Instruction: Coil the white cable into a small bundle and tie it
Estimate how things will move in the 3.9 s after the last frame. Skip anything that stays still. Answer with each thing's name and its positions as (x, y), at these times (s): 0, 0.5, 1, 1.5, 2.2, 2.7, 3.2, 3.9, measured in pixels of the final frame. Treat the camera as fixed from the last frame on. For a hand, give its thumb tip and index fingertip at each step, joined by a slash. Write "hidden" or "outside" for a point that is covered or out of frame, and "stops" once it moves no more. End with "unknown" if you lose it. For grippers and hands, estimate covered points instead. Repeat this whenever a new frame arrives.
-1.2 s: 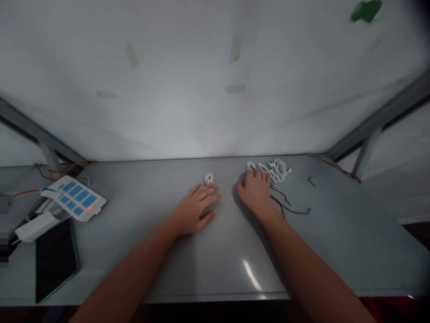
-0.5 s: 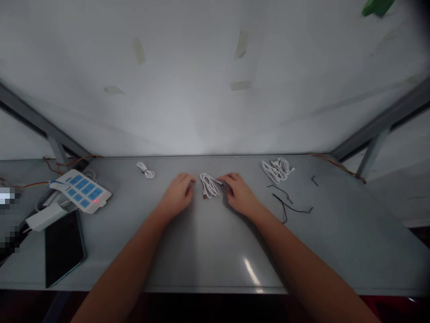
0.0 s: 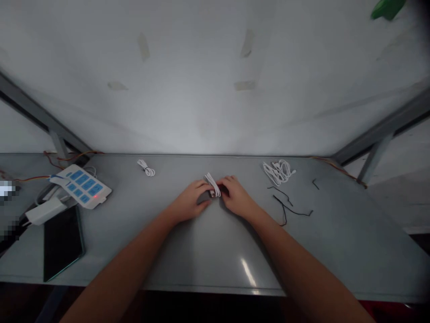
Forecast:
white charging cable: (213, 185) (211, 186) (210, 179) (214, 182) (210, 176) (210, 176) (209, 190) (210, 199)
left hand: (210, 202)/(218, 191) (205, 181)/(203, 184) (115, 165)/(116, 167) (172, 169)/(171, 170) (206, 191)/(211, 187) (207, 191)/(210, 187) (177, 179)/(178, 182) (209, 186)/(209, 189)
right hand: (223, 192)/(214, 189) (218, 184)/(221, 186) (314, 159)/(313, 164) (267, 162)/(270, 165) (220, 191)/(218, 190) (221, 190)/(219, 189) (233, 187)/(240, 186) (210, 196)/(212, 188)

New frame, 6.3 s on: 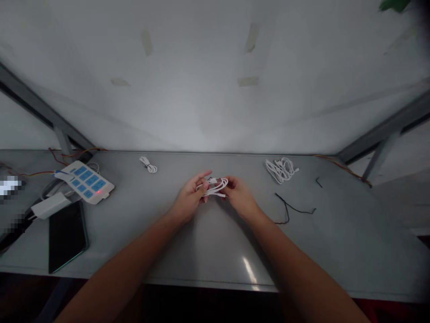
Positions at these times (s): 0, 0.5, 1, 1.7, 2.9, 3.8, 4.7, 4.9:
white charging cable: (215, 187) (212, 185) (207, 183) (201, 189) (213, 185) (209, 185) stops
left hand: (210, 181)/(212, 173) (209, 180)/(210, 183) (202, 179)/(204, 181) (206, 187)/(211, 189) (219, 192)/(218, 190) (210, 182)/(211, 190) stops
right hand: (215, 184)/(216, 186) (209, 190)/(208, 188) (208, 193)/(205, 198) (214, 196)/(203, 196) (216, 189)/(217, 191) (214, 187)/(218, 189) (214, 188)/(210, 187) (216, 188)/(212, 190)

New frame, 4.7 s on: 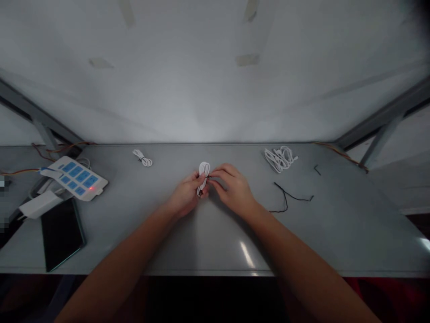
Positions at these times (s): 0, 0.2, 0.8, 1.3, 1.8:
white charging cable: (203, 178) (205, 179) (205, 179) (213, 181) (211, 180)
left hand: (209, 173)/(207, 179) (210, 175)/(208, 180) (212, 176)/(209, 179) (213, 182)/(214, 180) (208, 173)/(213, 187)
right hand: (213, 179)/(208, 179) (214, 179)/(210, 182) (215, 180)/(209, 183) (215, 185)/(218, 186) (215, 183)/(216, 184)

